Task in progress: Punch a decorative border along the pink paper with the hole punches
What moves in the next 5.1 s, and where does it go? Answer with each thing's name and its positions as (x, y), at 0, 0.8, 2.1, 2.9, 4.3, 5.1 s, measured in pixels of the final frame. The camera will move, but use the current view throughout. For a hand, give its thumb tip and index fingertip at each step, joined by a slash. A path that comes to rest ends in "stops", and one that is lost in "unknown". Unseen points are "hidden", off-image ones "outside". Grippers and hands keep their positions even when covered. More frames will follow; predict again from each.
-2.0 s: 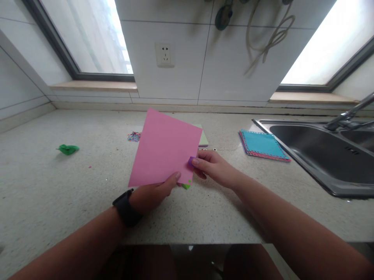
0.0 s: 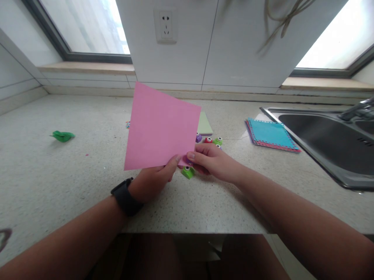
purple hole punch: (189, 159) (189, 159) (188, 159) (201, 149) (208, 163) (190, 165)
left hand: (177, 159)/(169, 176) (178, 159)/(169, 179) (178, 157)/(169, 177) (177, 156)/(167, 177) (177, 151)/(175, 166) (173, 148)/(173, 165)
right hand: (186, 154)/(192, 166) (185, 154)/(194, 165) (184, 154)/(192, 166) (198, 141)/(200, 156) (201, 168)/(206, 166) (191, 159)/(194, 161)

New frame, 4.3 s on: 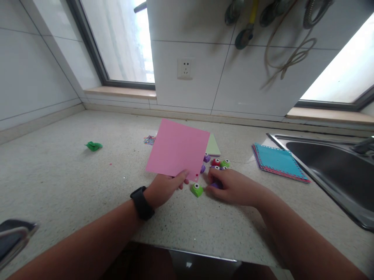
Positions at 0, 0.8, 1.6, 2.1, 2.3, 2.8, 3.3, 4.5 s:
pink paper sheet: (179, 150) (176, 147) (174, 147) (174, 147) (175, 147) (173, 148) (176, 149) (172, 147)
purple hole punch: (216, 184) (199, 184) (200, 180) (198, 185) (197, 188) (197, 183) stops
right hand: (209, 188)/(214, 186) (200, 179)/(203, 180) (208, 182)/(205, 182) (196, 200)/(192, 185) (195, 199)/(190, 187) (214, 163)/(209, 159) (219, 161)/(214, 160) (209, 165)/(203, 155)

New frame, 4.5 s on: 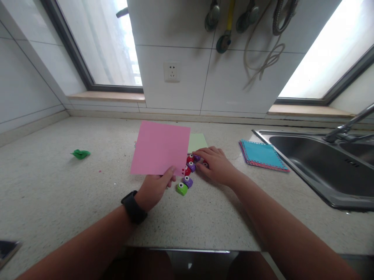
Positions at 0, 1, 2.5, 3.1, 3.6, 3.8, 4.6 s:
pink paper sheet: (161, 149) (147, 146) (146, 146) (150, 146) (156, 149) (156, 152) (156, 155)
purple hole punch: hidden hidden (179, 173) (187, 165) (203, 153) (206, 152) (202, 158)
left hand: (175, 167)/(173, 180) (164, 159)/(166, 172) (165, 159)/(165, 172) (166, 161)/(166, 173) (172, 168)/(170, 183) (173, 170)/(170, 184) (174, 173)/(172, 185)
right hand: (198, 164)/(193, 154) (186, 170)/(178, 163) (186, 176)/(174, 169) (187, 170)/(186, 163) (199, 160)/(201, 142) (202, 162)/(204, 147) (197, 168)/(199, 154)

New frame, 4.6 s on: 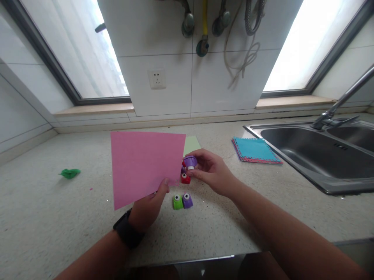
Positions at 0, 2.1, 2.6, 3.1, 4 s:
pink paper sheet: (146, 165) (158, 161) stops
purple hole punch: (191, 163) (181, 178) (180, 179) stops
right hand: (187, 174)/(188, 159) (178, 175)/(185, 185) (176, 177)/(184, 187) stops

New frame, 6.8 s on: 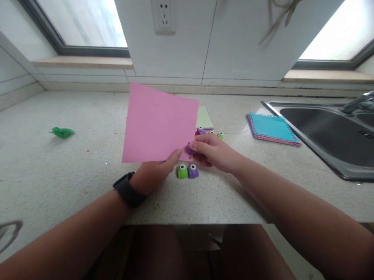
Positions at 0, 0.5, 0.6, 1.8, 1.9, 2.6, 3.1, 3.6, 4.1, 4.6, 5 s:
pink paper sheet: (160, 126) (159, 126) (159, 127) (190, 128) (189, 127) (187, 124) (193, 114) (180, 127) (159, 120) (166, 123) (163, 123)
purple hole punch: (191, 148) (204, 138) (205, 138) (204, 164) stops
purple hole punch: hidden hidden hidden hidden hidden hidden hidden hidden (195, 142) (197, 141) (213, 120)
left hand: (180, 153)/(171, 168) (178, 150)/(169, 168) (178, 150)/(170, 167) (182, 156)/(185, 150) (183, 156)/(185, 151) (181, 155)/(185, 154) (180, 153)/(180, 160) (177, 151)/(176, 157) (170, 140)/(169, 156) (176, 142)/(170, 160) (175, 141)/(167, 165)
right hand: (187, 144)/(195, 156) (200, 128)/(203, 143) (201, 130)/(205, 145) (201, 165)/(202, 165) (201, 165)/(199, 164) (207, 142)/(218, 156) (211, 135)/(219, 153) (201, 141)/(211, 157) (209, 129)/(208, 131) (196, 142)/(194, 139) (215, 120)/(215, 116)

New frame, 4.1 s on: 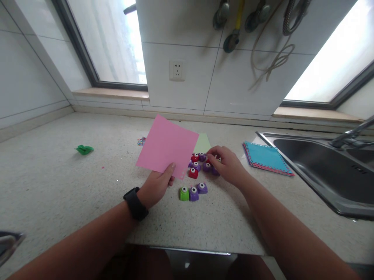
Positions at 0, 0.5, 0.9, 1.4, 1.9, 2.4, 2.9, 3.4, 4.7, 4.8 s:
pink paper sheet: (168, 147) (173, 149) (171, 149) (170, 151) (171, 153) (171, 154) (173, 153) (174, 154) (172, 150) (172, 150)
purple hole punch: (196, 166) (198, 166) (211, 150) (217, 147) (217, 152) (215, 153) (207, 157) (203, 160) (191, 170) (191, 171)
left hand: (176, 164)/(173, 178) (181, 166)/(174, 182) (180, 166)/(172, 186) (180, 167)/(172, 189) (179, 168)/(172, 188) (179, 169)/(172, 188) (181, 170)/(174, 187) (183, 172)/(178, 185) (180, 170)/(177, 183) (180, 170)/(177, 182)
right hand: (208, 156)/(208, 158) (197, 166)/(195, 163) (213, 151)/(213, 147) (213, 153)/(215, 143) (212, 157)/(215, 147) (211, 159)/(213, 149) (206, 157)/(202, 160) (201, 161)/(199, 168) (188, 169)/(189, 176) (188, 169)/(188, 176)

